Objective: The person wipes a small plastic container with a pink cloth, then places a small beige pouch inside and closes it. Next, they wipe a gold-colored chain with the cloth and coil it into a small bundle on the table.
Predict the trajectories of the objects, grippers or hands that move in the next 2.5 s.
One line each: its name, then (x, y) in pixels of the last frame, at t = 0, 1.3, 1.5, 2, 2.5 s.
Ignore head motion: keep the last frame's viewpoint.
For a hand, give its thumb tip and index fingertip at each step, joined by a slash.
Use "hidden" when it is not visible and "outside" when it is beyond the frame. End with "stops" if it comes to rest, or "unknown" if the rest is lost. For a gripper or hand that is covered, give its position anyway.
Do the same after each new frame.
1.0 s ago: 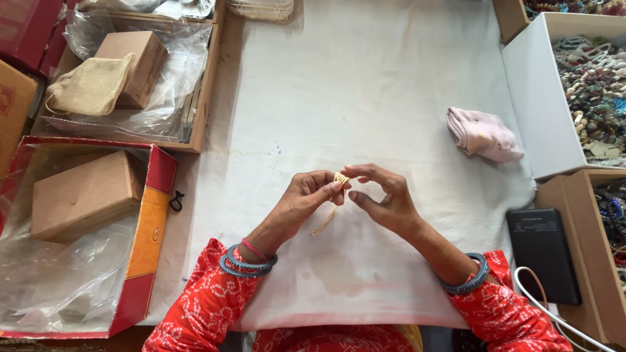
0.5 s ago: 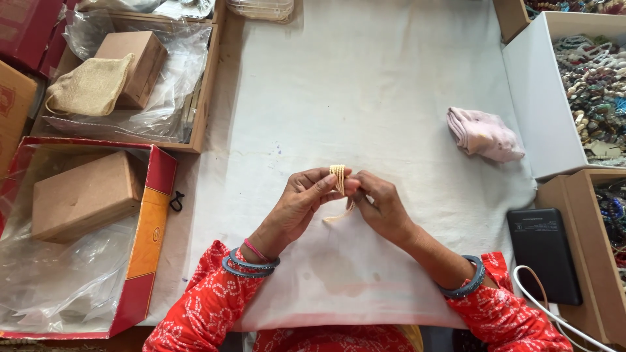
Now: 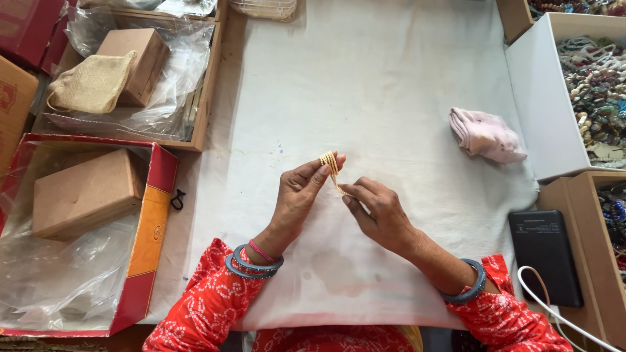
gold-colored chain: (331, 166) (352, 187) (357, 191) (354, 187) (354, 187)
left hand: (327, 168)/(337, 155) (355, 195)/(355, 198) (357, 199)/(355, 202) (352, 194)/(353, 197) (351, 191)/(355, 200)
right hand: (346, 197)/(340, 185) (360, 184)/(363, 183) (361, 182)/(379, 191) (374, 172)/(368, 166) (363, 177)/(359, 174)

